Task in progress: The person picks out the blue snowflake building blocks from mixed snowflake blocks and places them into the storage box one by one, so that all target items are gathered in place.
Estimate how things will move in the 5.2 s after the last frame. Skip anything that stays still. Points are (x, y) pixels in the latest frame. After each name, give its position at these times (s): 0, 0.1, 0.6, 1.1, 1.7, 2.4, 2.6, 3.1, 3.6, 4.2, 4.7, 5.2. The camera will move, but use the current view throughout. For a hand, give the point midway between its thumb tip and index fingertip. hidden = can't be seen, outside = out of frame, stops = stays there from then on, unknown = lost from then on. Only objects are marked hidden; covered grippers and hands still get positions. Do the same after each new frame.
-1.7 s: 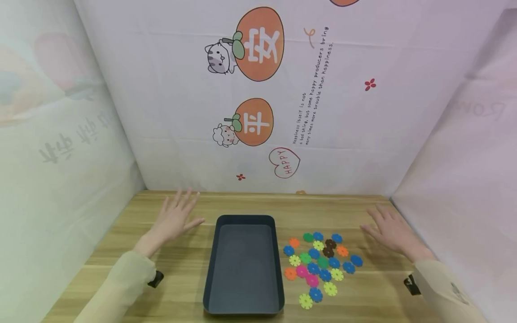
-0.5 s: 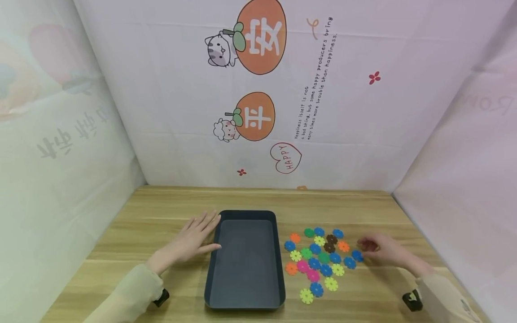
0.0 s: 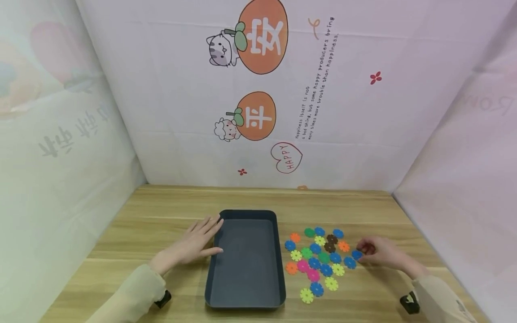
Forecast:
blue snowflake block: (357, 255) (357, 255) (357, 253) (357, 253) (343, 247) (295, 242) (280, 243) (250, 260) (236, 276) (230, 283) stops
right hand: (363, 257) (363, 257) (363, 256) (362, 254) (350, 245) (304, 239) (289, 240) (259, 256) (243, 271) (239, 278) (245, 272) (276, 254)

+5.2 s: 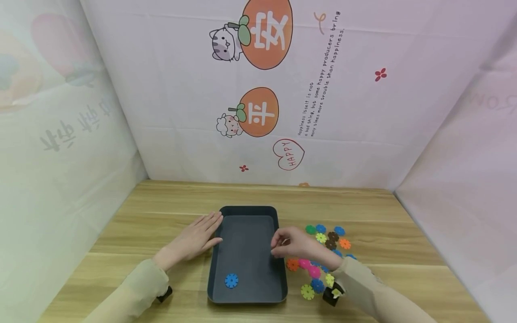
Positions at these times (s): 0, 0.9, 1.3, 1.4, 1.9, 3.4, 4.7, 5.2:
blue snowflake block: (351, 257) (351, 257) (351, 257) (351, 257) (349, 258) (318, 245) (238, 258) (233, 263)
right hand: (278, 251) (347, 250) (361, 254) (361, 256) (356, 260) (326, 244) (248, 256) (241, 259)

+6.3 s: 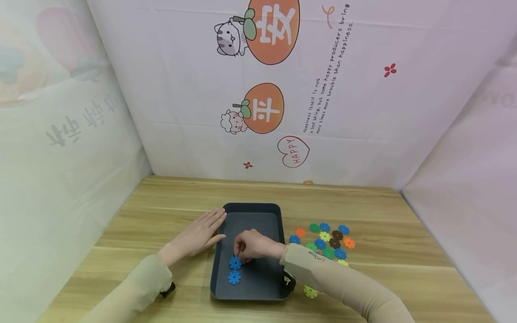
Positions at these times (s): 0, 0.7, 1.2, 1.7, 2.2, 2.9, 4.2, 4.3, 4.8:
blue snowflake block: (343, 230) (343, 230) (343, 230) (343, 230) (343, 230) (343, 229) (330, 223) (325, 223) (298, 224)
right hand: (243, 258) (250, 253) (277, 237) (323, 218) (346, 222) (351, 231) (338, 223) (333, 222) (306, 222)

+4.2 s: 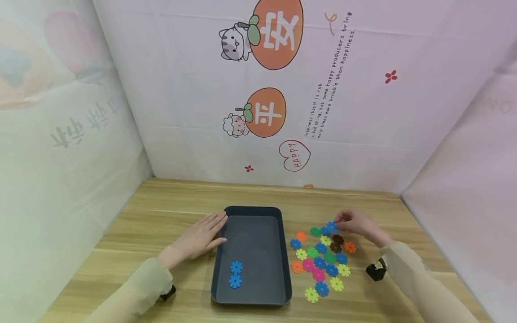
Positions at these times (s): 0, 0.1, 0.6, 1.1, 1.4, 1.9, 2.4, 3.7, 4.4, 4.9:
blue snowflake block: (331, 226) (326, 226) (299, 227) (269, 239) (255, 240) (242, 248) (238, 253) stops
right hand: (340, 226) (334, 225) (307, 225) (278, 235) (264, 237) (250, 244) (247, 248) (257, 241) (303, 243) (332, 253)

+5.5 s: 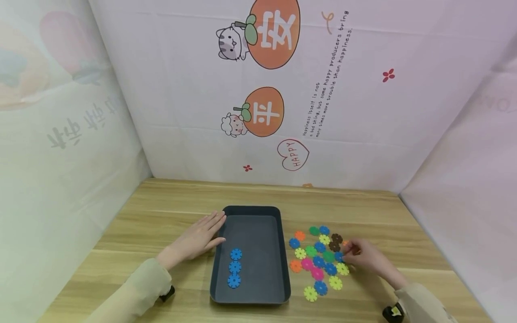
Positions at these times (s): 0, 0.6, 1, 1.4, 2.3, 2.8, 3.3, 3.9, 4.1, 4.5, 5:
blue snowflake block: (338, 257) (339, 256) (339, 256) (339, 256) (303, 236) (266, 237) (245, 239) (237, 242) stops
right hand: (348, 258) (345, 259) (346, 261) (347, 257) (312, 234) (275, 233) (254, 237) (246, 239) (246, 240) (247, 240) (257, 237)

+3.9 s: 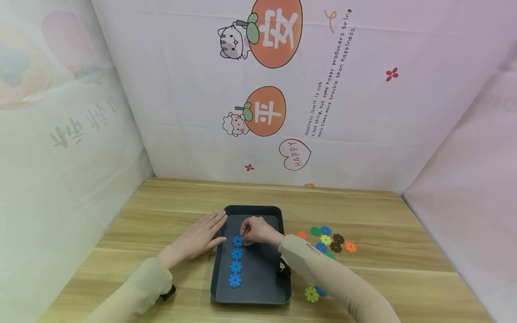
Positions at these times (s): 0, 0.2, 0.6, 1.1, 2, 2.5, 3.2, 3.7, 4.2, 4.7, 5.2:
blue snowflake block: (331, 270) (331, 270) (331, 270) (331, 270) (331, 270) (331, 270) (330, 268) (331, 269) (323, 259) (285, 238) (256, 230)
right hand: (247, 239) (247, 240) (248, 239) (257, 237) (313, 246) (337, 262) (338, 272) (340, 268) (330, 254) (293, 235) (264, 226)

